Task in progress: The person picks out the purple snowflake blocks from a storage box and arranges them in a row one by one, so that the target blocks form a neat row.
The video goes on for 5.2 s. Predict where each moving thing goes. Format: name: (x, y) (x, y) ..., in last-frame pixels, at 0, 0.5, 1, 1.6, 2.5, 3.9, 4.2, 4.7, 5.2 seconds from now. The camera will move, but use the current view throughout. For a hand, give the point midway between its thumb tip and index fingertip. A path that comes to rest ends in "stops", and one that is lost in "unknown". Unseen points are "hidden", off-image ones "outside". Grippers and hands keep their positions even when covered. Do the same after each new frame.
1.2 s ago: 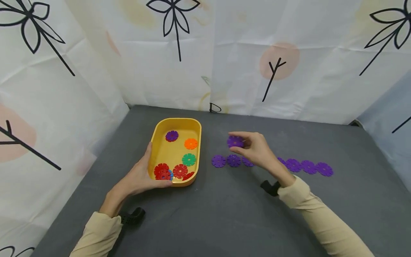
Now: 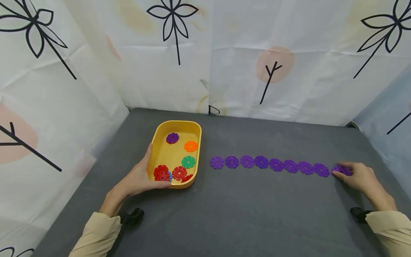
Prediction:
purple snowflake block: (172, 138) (172, 138) (172, 138) (171, 138) (176, 151) (176, 152) (177, 148) (179, 148) (177, 141)
right hand: (338, 167) (331, 164) (220, 134) (168, 145) (172, 155) (172, 157) (171, 154) (171, 154) (170, 144)

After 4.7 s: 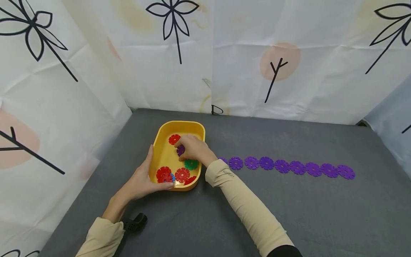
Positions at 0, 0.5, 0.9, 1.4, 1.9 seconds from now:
purple snowflake block: (181, 149) (179, 142) (210, 157) (283, 159) (361, 167)
right hand: (174, 155) (172, 145) (203, 159) (278, 159) (357, 165)

